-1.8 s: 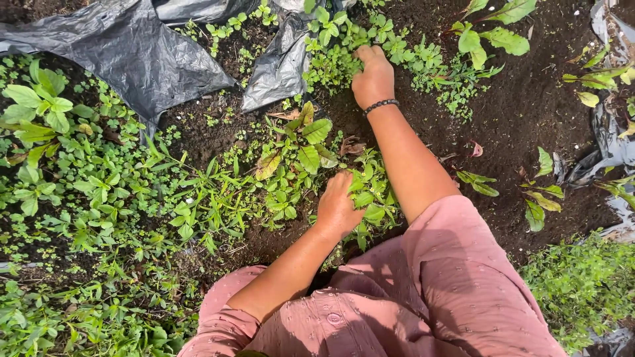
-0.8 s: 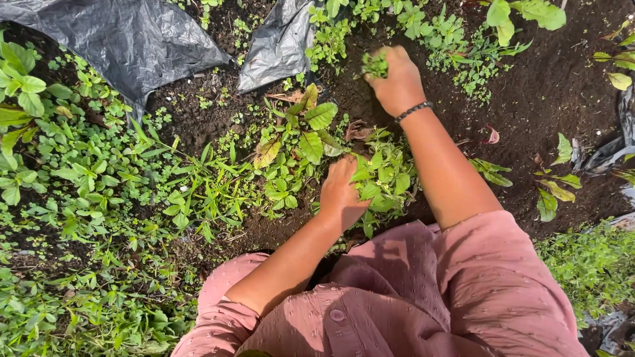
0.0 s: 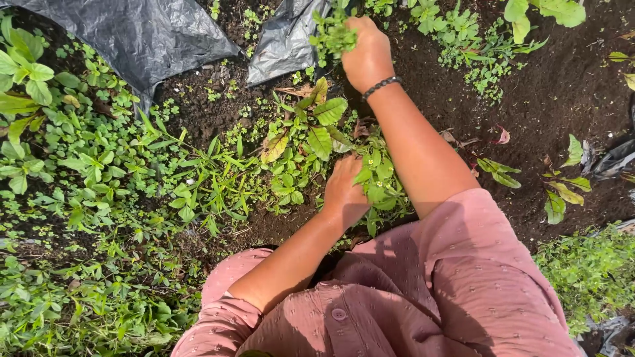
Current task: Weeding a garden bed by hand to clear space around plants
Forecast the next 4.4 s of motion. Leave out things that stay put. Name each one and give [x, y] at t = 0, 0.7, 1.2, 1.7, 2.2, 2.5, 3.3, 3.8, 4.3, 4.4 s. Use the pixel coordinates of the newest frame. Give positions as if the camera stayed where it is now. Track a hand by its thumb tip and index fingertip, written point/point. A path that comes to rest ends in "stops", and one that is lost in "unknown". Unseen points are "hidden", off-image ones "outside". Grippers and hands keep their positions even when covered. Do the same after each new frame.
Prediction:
clump of small-leaved weeds: [334, 36] [337, 27] [321, 49] [403, 46] [403, 15] [378, 2] [383, 2] [391, 83] [389, 103] [389, 103]
left hand: [372, 198]/[363, 157] [370, 198]/[361, 161] [365, 198]/[362, 181] [383, 198]/[367, 201] [383, 199]/[366, 203] [381, 197]/[366, 171] [381, 195]/[362, 168] [381, 194]/[368, 185] [362, 190]/[369, 158] [376, 196]/[371, 158]
right hand: [344, 50]/[344, 24] [354, 41]/[347, 11] [330, 67]/[326, 32] [379, 62]/[387, 45] [385, 33]/[401, 17] [370, 19]/outside [377, 30]/outside [393, 96]/[385, 71] outside outside

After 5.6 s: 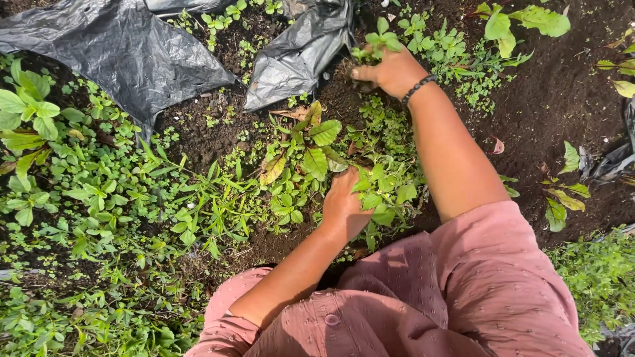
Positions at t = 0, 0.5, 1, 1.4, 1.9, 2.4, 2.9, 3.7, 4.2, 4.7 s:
broad-leaved weed sprig: [380, 42] [421, 7] [402, 13] [388, 17] [369, 110] hidden hidden hidden hidden hidden
small weed tuft with soil: hidden hidden hidden hidden hidden hidden hidden [397, 45] [382, 105] hidden
left hand: [377, 211]/[358, 171] [365, 206]/[355, 178] [373, 208]/[363, 176] [372, 211]/[362, 182] [374, 207]/[363, 178] [370, 207]/[361, 173] [380, 208]/[357, 172] [380, 207]/[361, 168] [378, 212]/[367, 173] [372, 213]/[370, 172]
right hand: [352, 75]/[362, 55] [398, 21]/[403, 19] [415, 6]/outside [384, 44]/[396, 29] outside [357, 15]/[355, 4] [368, 13]/[377, 3] [384, 66]/[387, 44] [393, 88]/[395, 80] [413, 63]/[408, 58]

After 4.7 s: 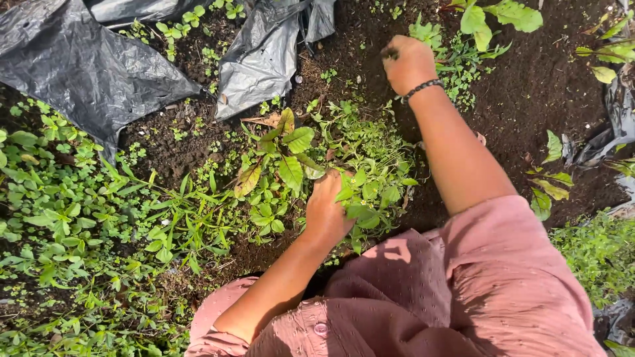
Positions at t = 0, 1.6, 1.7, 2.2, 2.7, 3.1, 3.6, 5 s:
large bunch of leafy weeds: [367, 195] [368, 201] [372, 201] [378, 202] [305, 188] [347, 186] [292, 209] [303, 247]
small weed tuft with soil: hidden [353, 17] [357, 45] hidden hidden hidden hidden hidden
left hand: [355, 217]/[350, 176] [348, 216]/[345, 179] [350, 218]/[350, 182] [361, 219]/[352, 178] [347, 225]/[320, 194] [348, 220]/[311, 201] [320, 237]/[293, 216] [296, 266]/[286, 237]
right hand: [389, 61]/[384, 56] [355, 24]/[357, 14] [349, 49]/[350, 37] [399, 154]/[406, 133] [408, 194]/[416, 169] [399, 196]/[401, 165] [381, 152]/[391, 131] [334, 159]/[334, 149]

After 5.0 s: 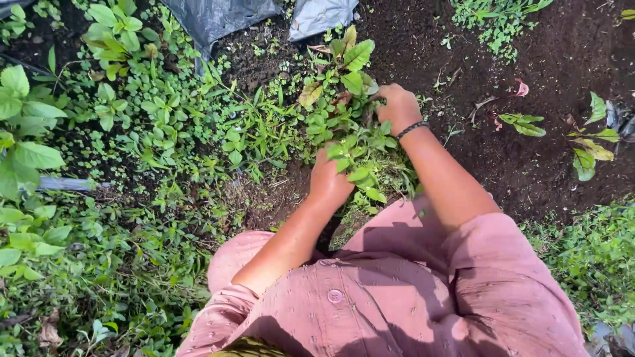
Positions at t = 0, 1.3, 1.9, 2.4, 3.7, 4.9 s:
large bunch of leafy weeds: [357, 159] [344, 141] [340, 143] [346, 154] [350, 159] [295, 137]
left hand: [351, 176]/[342, 151] [342, 159]/[334, 143] [327, 156]/[326, 132] [329, 173]/[334, 161] [334, 169]/[339, 159] [293, 147]/[280, 136]
right hand: [378, 109]/[379, 101] [374, 139]/[366, 113] [364, 110]/[364, 99] [361, 144]/[358, 130] [357, 156]/[361, 143] [337, 141]/[331, 123]

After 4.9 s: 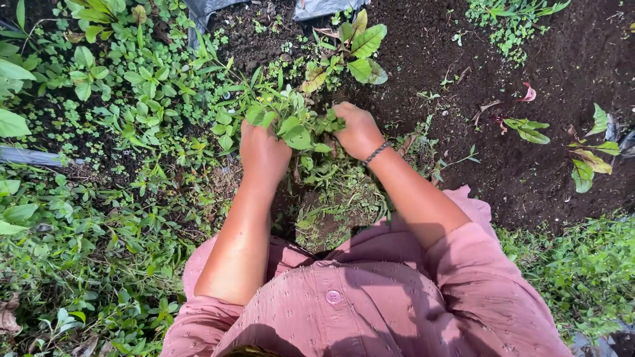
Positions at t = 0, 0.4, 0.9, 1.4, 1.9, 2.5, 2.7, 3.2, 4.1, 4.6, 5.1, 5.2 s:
large bunch of leafy weeds: [290, 124] [291, 120] [291, 122] [292, 121] [295, 121] [293, 119] [292, 117] [291, 117] [300, 125] [313, 140] stops
left hand: [287, 135]/[274, 122] [286, 148]/[280, 130] [288, 150]/[281, 131] [287, 152]/[281, 130] [285, 150]/[282, 129] [290, 148]/[282, 129] [286, 146]/[281, 123] [281, 146]/[278, 118] [292, 143]/[294, 122] [302, 155]/[304, 136] [294, 155]/[306, 131] [294, 157]/[303, 134]
right hand: [334, 134]/[330, 114] [332, 99]/[343, 97] [325, 87]/[332, 85] [333, 75]/[333, 57] [344, 106]/[342, 101] [324, 105]/[330, 89] [316, 91]/[321, 84] [323, 74]/[328, 56] [317, 85]/[318, 76] [298, 79]/[304, 60] [342, 95]/[350, 84] [354, 83]/[370, 63]

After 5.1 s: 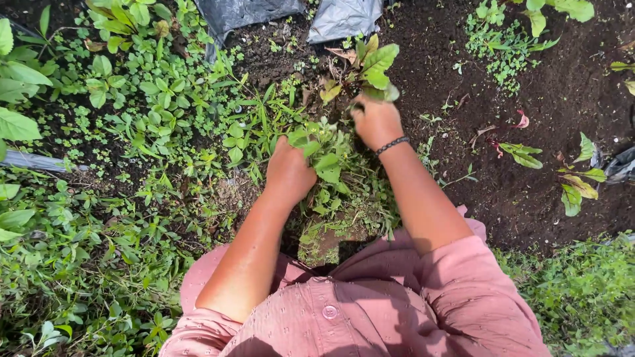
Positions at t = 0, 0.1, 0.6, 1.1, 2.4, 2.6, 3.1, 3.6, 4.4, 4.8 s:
narrow crumpled piece of black plastic: [346, 19] [346, 19] [346, 19] [346, 19] outside outside outside outside outside outside
left hand: [302, 171]/[315, 147] [301, 172]/[312, 150] [297, 172]/[308, 154] [297, 172]/[307, 146] [300, 176]/[315, 165] [301, 177]/[312, 170] [299, 174]/[312, 170] [301, 174]/[316, 163] stops
right hand: [349, 114]/[357, 104] [361, 104]/[377, 85] [356, 102]/[369, 96] [345, 131]/[342, 117] [374, 3]/outside [387, 32]/outside [367, 47]/[371, 38] [350, 44]/[378, 16] [331, 25]/[356, 8] [374, 27]/[377, 13]

